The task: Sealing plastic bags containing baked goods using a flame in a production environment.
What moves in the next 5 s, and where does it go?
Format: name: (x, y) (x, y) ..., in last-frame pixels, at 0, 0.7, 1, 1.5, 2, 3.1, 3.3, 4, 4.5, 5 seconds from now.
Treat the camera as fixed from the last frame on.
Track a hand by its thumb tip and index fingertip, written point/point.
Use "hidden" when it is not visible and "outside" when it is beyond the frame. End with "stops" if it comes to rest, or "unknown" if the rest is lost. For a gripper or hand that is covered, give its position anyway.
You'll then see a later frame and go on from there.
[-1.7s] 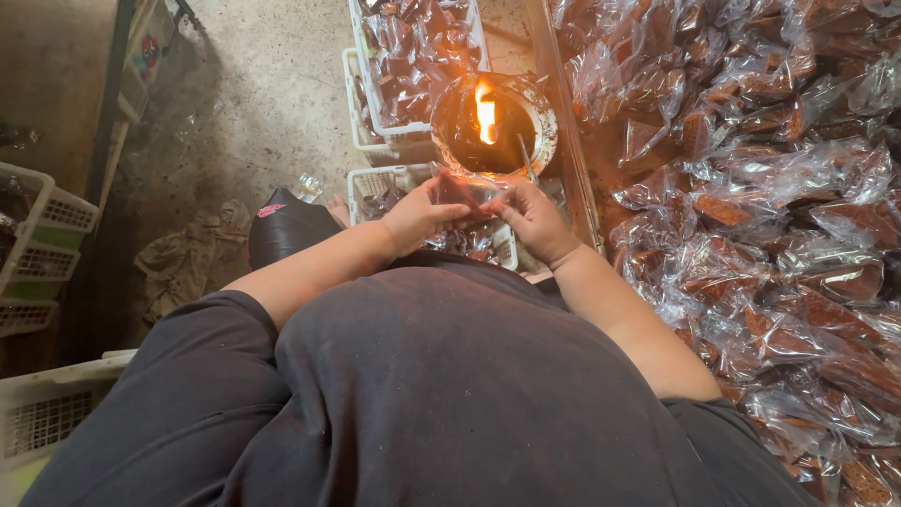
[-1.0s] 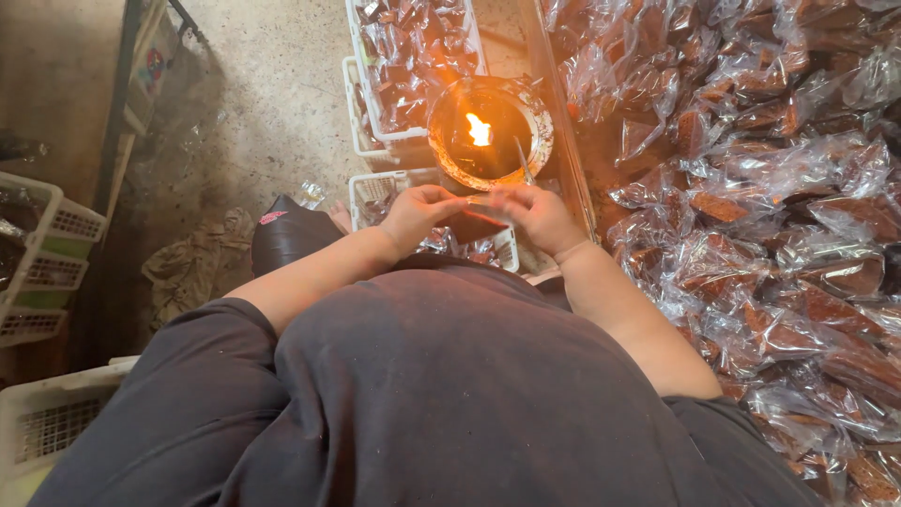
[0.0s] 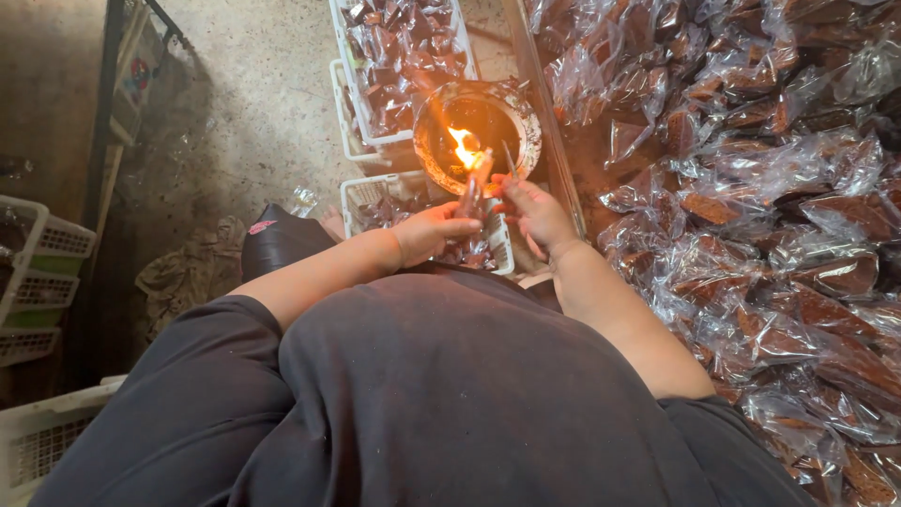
brown cake slice in clear plastic bag: (472, 201) (442, 221) hidden hidden hidden hidden hidden hidden hidden hidden
brown cake slice in clear plastic bag: (629, 194) (629, 194) (632, 186) (459, 211) (447, 201) (448, 201) (447, 200) (442, 223) (465, 226) (465, 225)
left hand: (485, 224)/(481, 218) (446, 214)/(419, 195) (448, 220)/(436, 206) (460, 213)/(471, 204) (446, 210)/(444, 188) (454, 212)/(449, 185) (458, 212)/(453, 185) (436, 198)/(459, 194) (452, 205)/(448, 210) (478, 248)/(474, 217)
right hand: (503, 181)/(496, 177) (543, 186)/(553, 180) (618, 194)/(625, 170) (498, 207)/(497, 194) (494, 198)/(502, 184) (483, 202)/(485, 204) (480, 207)/(486, 199) (474, 221)/(460, 210) (489, 204)/(498, 165) (496, 197)/(503, 204)

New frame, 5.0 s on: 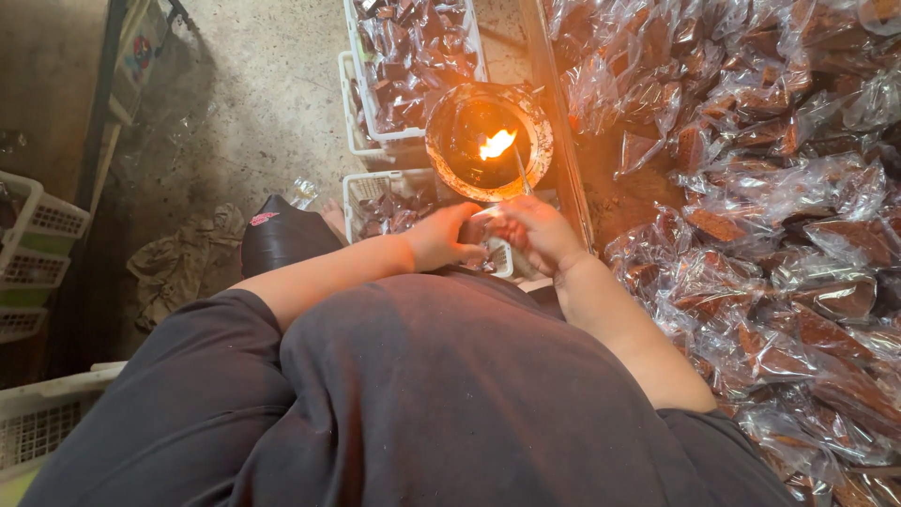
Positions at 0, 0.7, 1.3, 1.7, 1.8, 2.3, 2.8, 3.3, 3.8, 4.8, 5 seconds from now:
brown cake slice in clear plastic bag: (476, 228) (485, 207) (465, 238) hidden hidden hidden hidden hidden hidden hidden hidden
brown cake slice in clear plastic bag: (638, 152) (638, 152) (638, 152) (637, 145) (630, 139) (477, 244) (469, 197) (468, 220) (467, 219) (468, 190) (484, 201)
left hand: (485, 251)/(483, 220) (493, 224)/(492, 232) (478, 230)/(470, 213) (455, 224)/(444, 209) (458, 218)/(451, 207) (471, 237)/(481, 226) (459, 217)/(446, 180) (466, 219)/(462, 199) (462, 218)/(455, 211) (475, 194)/(485, 208) (488, 221)/(488, 224)
right hand: (507, 201)/(513, 209) (516, 184)/(508, 181) (524, 190)/(530, 186) (618, 150)/(643, 148) (620, 157)/(626, 152) (486, 242)/(498, 240) (514, 204)/(516, 190) (502, 203)/(491, 179) (488, 218)/(491, 209) (531, 174)/(531, 167) (504, 191)/(495, 192)

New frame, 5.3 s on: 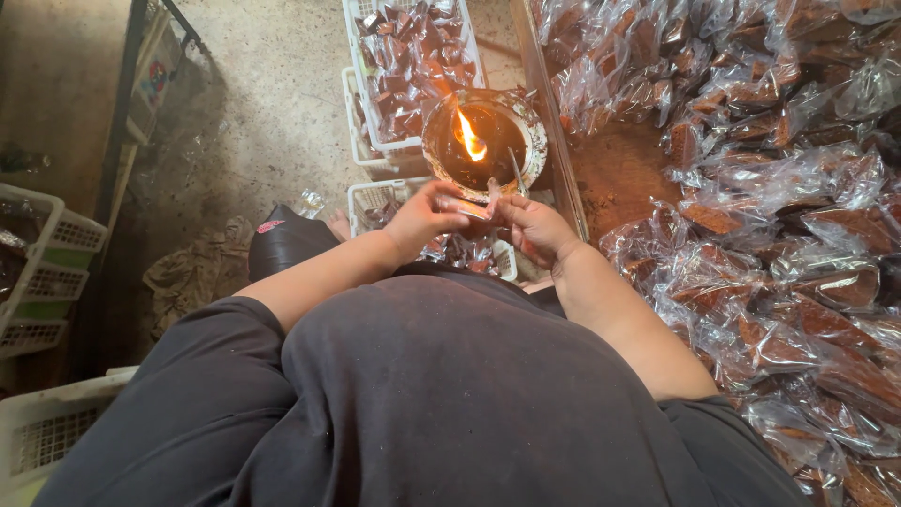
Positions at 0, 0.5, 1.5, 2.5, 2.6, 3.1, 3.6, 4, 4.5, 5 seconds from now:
brown cake slice in clear plastic bag: hidden hidden hidden hidden hidden hidden (673, 174) (634, 125) (482, 203) (474, 222)
left hand: (468, 222)/(459, 190) (431, 213)/(426, 206) (337, 253)/(294, 226) (325, 265)/(279, 229) (328, 265)/(282, 228) (327, 263)/(276, 227) (328, 264)/(271, 226) (332, 251)/(298, 220) (473, 225)/(463, 199) (465, 220)/(463, 199)
right hand: (491, 202)/(494, 205) (484, 214)/(487, 225) outside (685, 111)/(731, 111) (656, 134)/(700, 140) (606, 172)/(644, 138) (721, 173)/(733, 159) (649, 130)/(651, 126) (534, 181)/(525, 181) (505, 218)/(503, 209)

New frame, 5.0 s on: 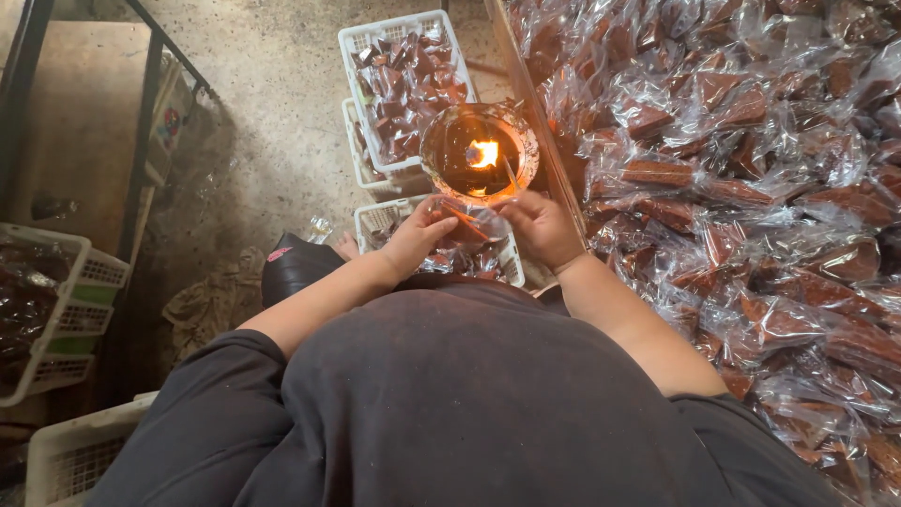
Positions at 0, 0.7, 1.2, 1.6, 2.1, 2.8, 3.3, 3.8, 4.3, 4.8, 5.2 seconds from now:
brown cake slice in clear plastic bag: (656, 173) (656, 173) (656, 173) (656, 173) (656, 173) (656, 173) (656, 173) (650, 170) (465, 233) (472, 229) (459, 218)
left hand: (459, 220)/(456, 201) (456, 232)/(450, 210) (460, 242)/(454, 206) (463, 239)/(458, 220) (445, 218)/(442, 199) (480, 218)/(486, 217) (473, 233)/(467, 209) (459, 232)/(447, 220) (461, 227)/(462, 205) (467, 235)/(462, 219) (458, 220)/(449, 200)
right hand: (496, 215)/(494, 207) (490, 222)/(489, 212) (492, 215)/(484, 200) (498, 215)/(511, 172) (489, 221)/(493, 231) (518, 189)/(514, 181) (478, 229)/(481, 237) (613, 174)/(627, 170) (502, 210)/(498, 205) (485, 228)/(491, 182) (479, 230)/(487, 227)

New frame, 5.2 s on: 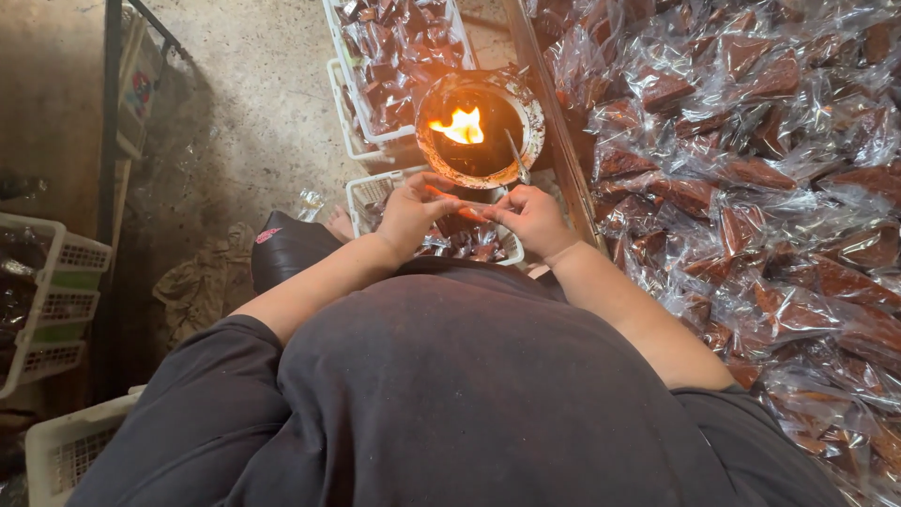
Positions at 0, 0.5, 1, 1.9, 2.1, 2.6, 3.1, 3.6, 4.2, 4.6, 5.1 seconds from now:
brown cake slice in clear plastic bag: (463, 210) (469, 199) (481, 185) hidden hidden hidden hidden hidden hidden hidden hidden
brown cake slice in clear plastic bag: (621, 161) (621, 161) (621, 161) (618, 156) (617, 155) (613, 157) (468, 194) (464, 203) (476, 221) (466, 204) (482, 191)
left hand: (460, 209)/(450, 186) (483, 217)/(479, 211) (495, 202)/(494, 205) (463, 218)/(437, 198) (466, 223)/(451, 206) (462, 223)/(457, 211) (462, 199)/(461, 183) (465, 210)/(458, 187) (462, 210)/(458, 211) (457, 192)/(446, 187) (490, 224)/(487, 213)
right hand: (483, 217)/(491, 214) (548, 162)/(544, 165) (511, 179)/(505, 177) (588, 152)/(607, 136) (608, 154)/(616, 142) (631, 144)/(639, 150) (520, 186)/(520, 185) (489, 211)/(501, 205) (504, 203)/(535, 138) (498, 196)/(504, 199) (551, 158)/(544, 163)

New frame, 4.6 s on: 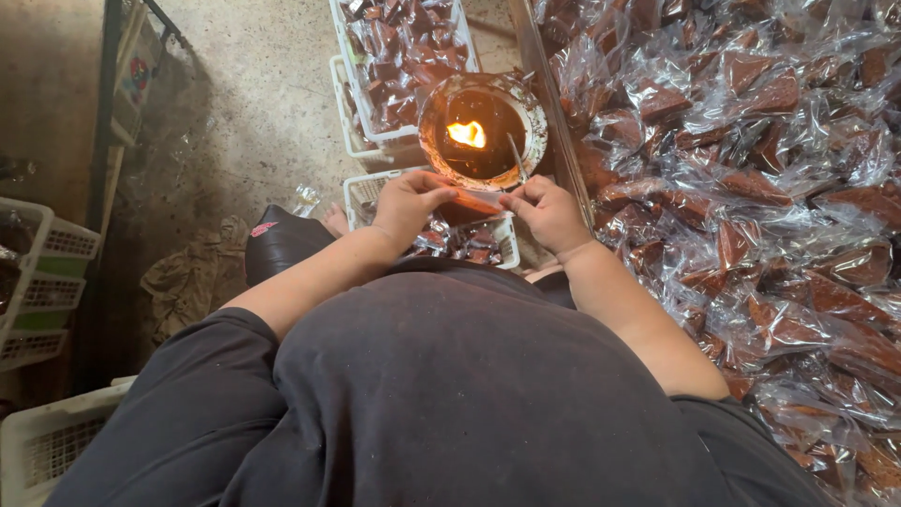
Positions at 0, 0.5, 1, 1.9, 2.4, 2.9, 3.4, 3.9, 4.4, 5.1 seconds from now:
brown cake slice in clear plastic bag: (467, 206) (484, 193) (494, 207) hidden hidden hidden hidden hidden hidden hidden
brown cake slice in clear plastic bag: (618, 128) (618, 128) (618, 128) (612, 134) (470, 203) (479, 220) (469, 213) (479, 220) (466, 189) (466, 236)
left hand: (459, 194)/(448, 188) (490, 227)/(487, 216) (496, 235)/(497, 233) (465, 217)/(453, 201) (467, 218)/(461, 185) (468, 212)/(465, 208) (462, 205)/(455, 202) (482, 245)/(476, 226) (473, 197)/(485, 209) (470, 218)/(471, 212)
right hand: (499, 199)/(506, 203) (554, 164)/(547, 168) (514, 187)/(506, 187) (585, 155)/(615, 135) (492, 219)/(495, 196) (505, 207)/(499, 189) (498, 214)/(499, 206) (523, 184)/(518, 187) (529, 177)/(527, 166) (503, 207)/(506, 211)

